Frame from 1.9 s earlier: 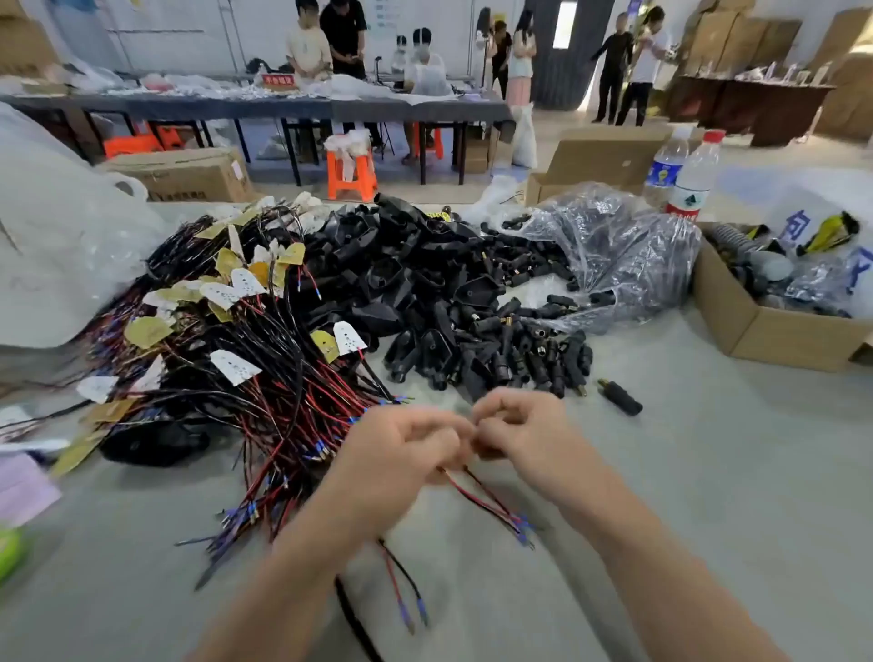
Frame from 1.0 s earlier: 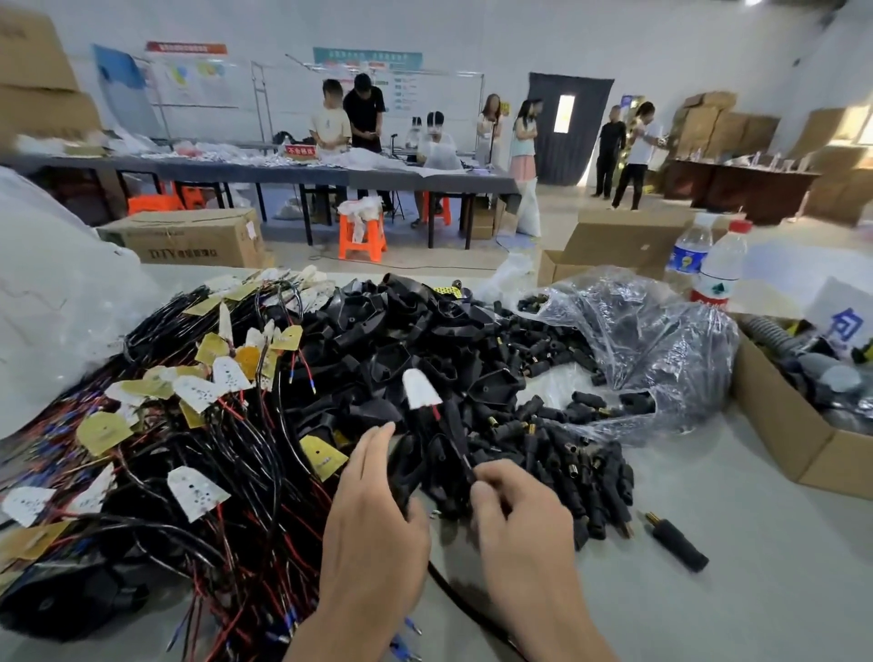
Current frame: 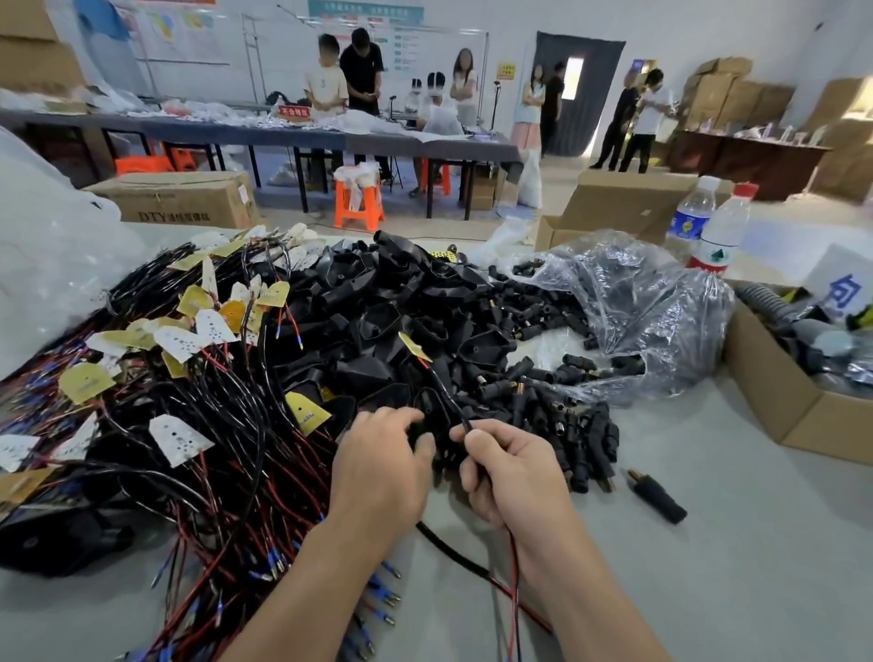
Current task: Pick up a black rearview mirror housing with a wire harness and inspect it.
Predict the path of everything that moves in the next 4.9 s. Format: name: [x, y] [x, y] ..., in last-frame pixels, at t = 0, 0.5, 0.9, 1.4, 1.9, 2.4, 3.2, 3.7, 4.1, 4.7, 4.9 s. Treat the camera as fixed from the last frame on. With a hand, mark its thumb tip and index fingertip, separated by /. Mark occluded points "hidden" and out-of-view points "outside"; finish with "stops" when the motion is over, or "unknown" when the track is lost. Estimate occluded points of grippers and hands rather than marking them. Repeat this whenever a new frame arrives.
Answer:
wire harness with white LED board: [472, 440] [462, 433] [464, 436] [469, 451] [474, 438] [445, 463] [530, 396] [542, 404] [552, 401] [534, 404] [538, 403]
black plastic mirror housing: [416, 434] [425, 422] [428, 440] [424, 423] [384, 403] [375, 390] [445, 424] [434, 415] [444, 424] [426, 393] [461, 410]
left hand: [428, 426]/[417, 403] [437, 455]/[420, 407] [437, 450]/[452, 435] [448, 467]/[421, 381] [412, 411]/[419, 424] [405, 403]/[423, 404] [451, 428]/[414, 463] [451, 420]/[418, 454] [418, 415]/[410, 453] [431, 394]/[429, 386] [459, 414]/[447, 413]
right hand: [471, 440]/[451, 442] [461, 434]/[439, 437] [466, 442]/[445, 443] [467, 445]/[446, 448] [470, 437]/[446, 438] [435, 457]/[422, 487] [490, 414]/[495, 405] [485, 418]/[493, 410] [504, 400]/[505, 401] [487, 411]/[488, 407] [482, 416]/[478, 416]

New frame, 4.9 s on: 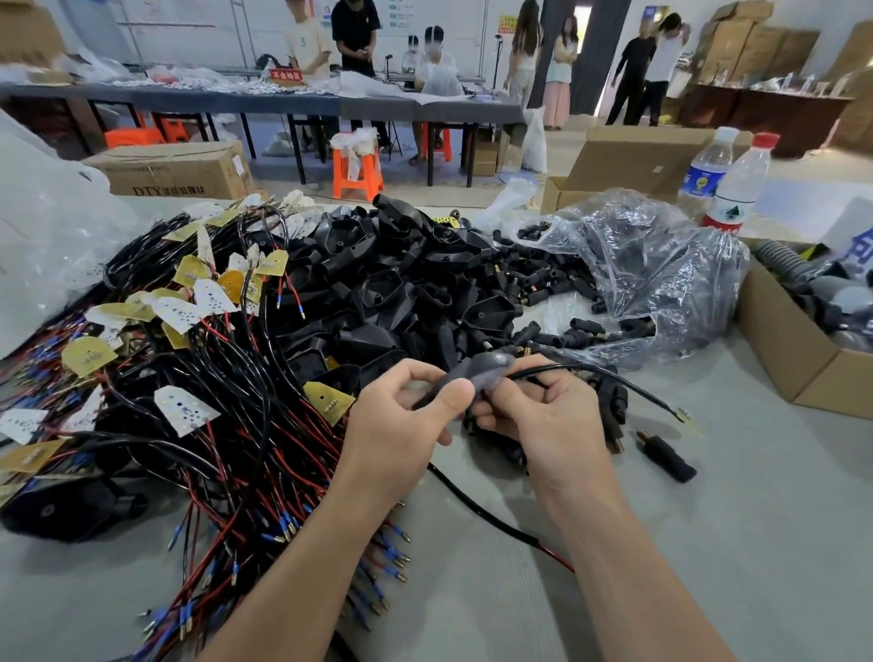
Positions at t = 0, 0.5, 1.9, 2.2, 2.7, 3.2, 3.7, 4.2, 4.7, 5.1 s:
wire harness with white LED board: [546, 369] [529, 366] [423, 517] [426, 521] [418, 456] [418, 450] [421, 445] [417, 448] [431, 425] [447, 417]
black plastic mirror housing: [467, 377] [494, 374] [543, 388] [515, 387] [491, 382] [494, 377] [503, 380] [503, 402] [548, 394] [542, 461]
left hand: [464, 380]/[452, 380] [454, 395]/[445, 439] [443, 389]/[458, 392] [485, 423]/[504, 415] [475, 410]/[488, 384] [481, 402]/[498, 380] [478, 417]/[505, 385] [472, 398]/[492, 419] [471, 412]/[480, 398] [435, 412]/[457, 417]
right hand: [488, 383]/[483, 383] [477, 382]/[507, 388] [527, 372]/[522, 366] [501, 376]/[491, 364] [508, 370]/[504, 352] [490, 376]/[490, 362] [498, 384]/[525, 334] [493, 401]/[489, 386] [538, 365]/[535, 360] [518, 426]/[500, 426]

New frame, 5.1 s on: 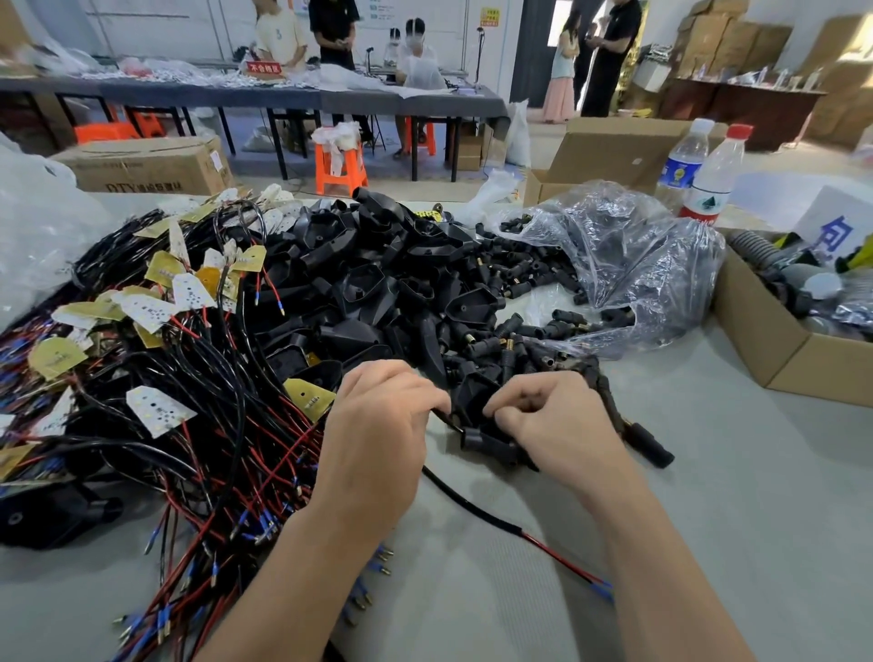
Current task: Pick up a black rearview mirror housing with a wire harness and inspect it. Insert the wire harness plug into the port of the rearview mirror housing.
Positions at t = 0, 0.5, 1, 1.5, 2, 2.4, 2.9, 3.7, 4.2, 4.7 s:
wire harness with white LED board: [430, 410] [441, 402] [427, 382] [448, 396] [397, 399] [383, 416] [375, 437] [413, 477] [423, 494] [425, 497]
black plastic mirror housing: [525, 450] [496, 550] [528, 550] [586, 548] [546, 531] [534, 492] [522, 492] [552, 522] stops
black stem connector with brass thread: hidden hidden hidden hidden hidden hidden hidden [459, 316] [467, 360] [457, 369]
left hand: [418, 404]/[439, 409] [423, 405]/[448, 369] [387, 347]/[416, 361] [423, 367]/[426, 338] [309, 331]/[325, 312] [298, 326]/[329, 309] [297, 324]/[332, 315] [384, 379]/[387, 338] [397, 387]/[406, 382] [401, 386]/[422, 375]
right hand: [501, 416]/[483, 417] [442, 443]/[452, 465] [456, 444]/[450, 468] [500, 463]/[494, 485] [459, 469]/[462, 480] [449, 452]/[447, 449] [440, 470]/[428, 464] [485, 327]/[462, 305] [482, 358]/[480, 341] [471, 357]/[478, 352]

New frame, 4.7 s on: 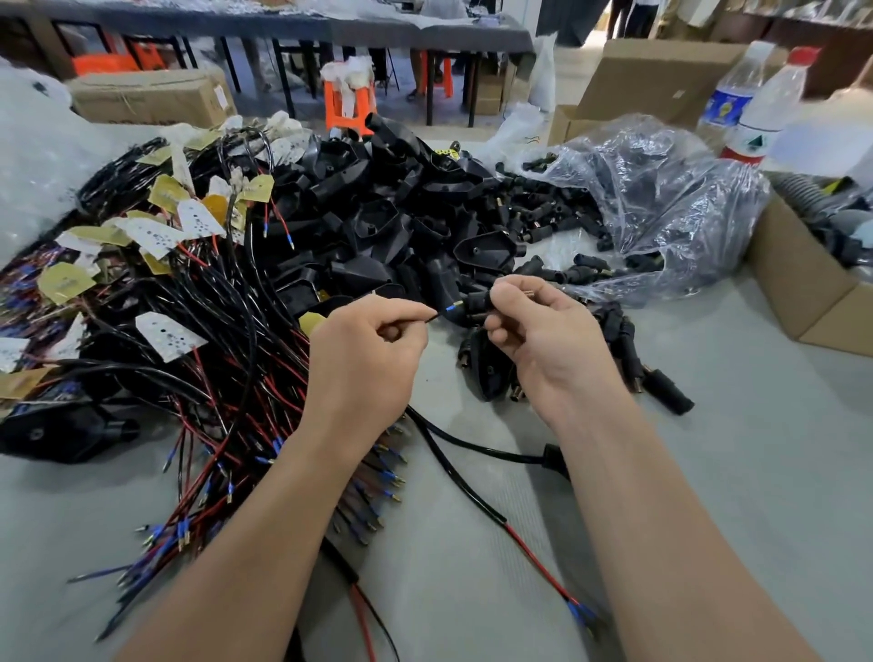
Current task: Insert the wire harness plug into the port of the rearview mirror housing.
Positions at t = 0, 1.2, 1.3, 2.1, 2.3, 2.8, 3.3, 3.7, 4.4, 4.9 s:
wire harness with white LED board: [436, 431] [437, 436] [436, 434] [458, 401] [458, 405] [459, 402] [470, 409] [491, 387] [492, 391] [486, 393]
black stem connector with brass thread: [473, 306] [489, 310] [474, 317] [457, 315] [457, 317] [462, 318] [462, 321] [485, 309] [479, 307] [472, 304]
left hand: [414, 321]/[436, 310] [428, 335]/[451, 329] [430, 335]/[451, 327] [448, 338]/[443, 334] [450, 339]/[449, 338] [440, 327]/[440, 322] [417, 287]/[385, 258] [409, 286]/[434, 299] [444, 323]/[451, 324] [435, 315]/[425, 296]
right hand: [488, 293]/[496, 288] [487, 300]/[486, 284] [471, 311]/[468, 293] [446, 319]/[447, 308] [459, 292]/[443, 314] [509, 271]/[458, 297] [473, 288]/[453, 297] [507, 287]/[489, 290] [504, 283]/[485, 286] [499, 284]/[480, 288]

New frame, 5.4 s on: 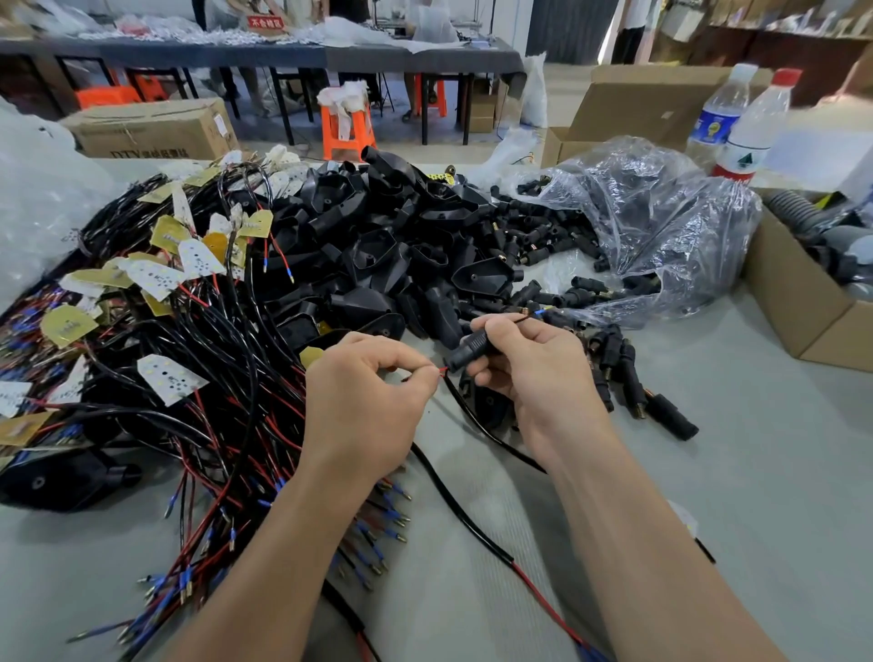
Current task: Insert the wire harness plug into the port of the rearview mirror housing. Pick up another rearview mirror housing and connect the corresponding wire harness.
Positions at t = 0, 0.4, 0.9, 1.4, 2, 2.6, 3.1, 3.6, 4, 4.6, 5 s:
wire harness with white LED board: [488, 433] [490, 431] [485, 431] [496, 430] [500, 440] [494, 454] [477, 410] [493, 307] [456, 294] [535, 314] [538, 319]
black plastic mirror housing: [675, 535] [675, 535] [675, 535] [675, 535] [675, 535] [675, 535] [590, 537] [454, 488] [417, 449] [427, 413] [428, 406]
black stem connector with brass thread: [469, 349] [472, 341] [462, 343] [461, 355] [469, 349] [464, 358] [446, 335] [479, 378] [447, 354] [483, 347] [482, 359]
left hand: [434, 368]/[436, 368] [428, 357]/[433, 350] [434, 355]/[419, 309] [451, 382]/[445, 334] [469, 369]/[460, 351] [480, 373]/[467, 399] [459, 357]/[474, 371] [497, 405]/[501, 423] [443, 365]/[469, 379] [454, 414]/[443, 336] [454, 410]/[462, 350]
right hand: [489, 327]/[471, 329] [493, 316]/[492, 324] [483, 315]/[479, 327] [477, 321]/[468, 334] [479, 326]/[470, 326] [452, 283]/[449, 299] [431, 228]/[430, 242] [531, 208]/[540, 212] [511, 278]/[510, 275] [498, 329]/[496, 331] [487, 337]/[492, 348]

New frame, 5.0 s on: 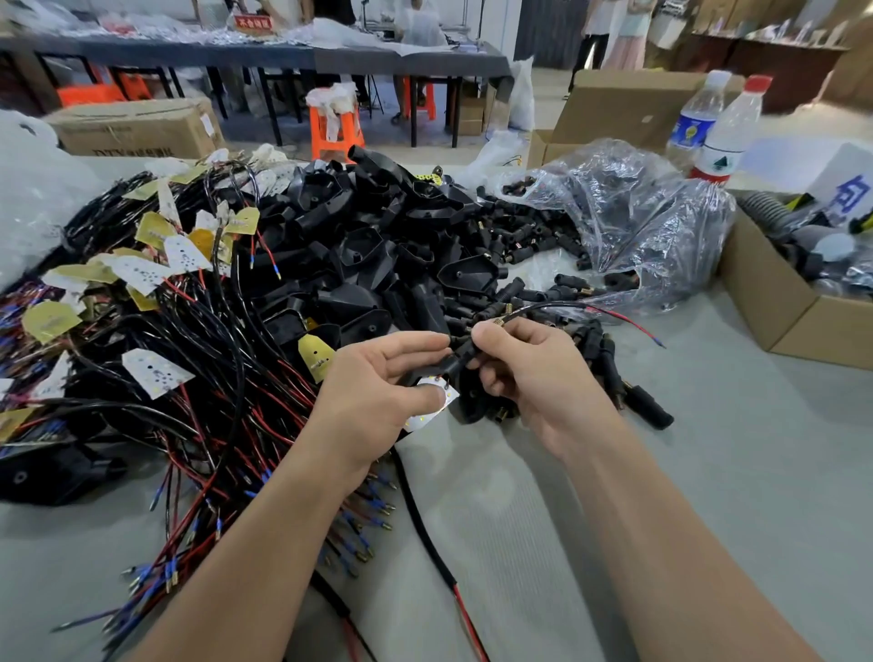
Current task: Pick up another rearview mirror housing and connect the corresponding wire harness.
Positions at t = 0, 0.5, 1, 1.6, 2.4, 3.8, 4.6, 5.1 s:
wire harness with white LED board: [518, 311] [521, 322] [516, 320] [561, 315] [601, 343] [825, 475] stops
black plastic mirror housing: [413, 396] [417, 403] [407, 398] [425, 357] [399, 346] [693, 362] stops
black stem connector with brass thread: [467, 352] [464, 361] [449, 367] [488, 335] [490, 328] [737, 404] stops
black plastic mirror housing: [475, 392] [475, 392] [475, 392] [475, 392] [475, 392] [472, 358] [370, 304] [280, 296]
left hand: [440, 402]/[447, 344] [435, 399]/[442, 349] [422, 386]/[449, 358] [423, 360]/[440, 337] [393, 326]/[412, 341] [448, 381]/[457, 323] [372, 304]/[402, 308] [261, 282]/[309, 283]
right hand: [472, 331]/[477, 342] [461, 337]/[474, 354] [438, 357]/[450, 370] [488, 313]/[492, 339] [485, 311]/[481, 297] [482, 379]/[472, 359] [401, 346]/[391, 372] [339, 394]/[342, 404]

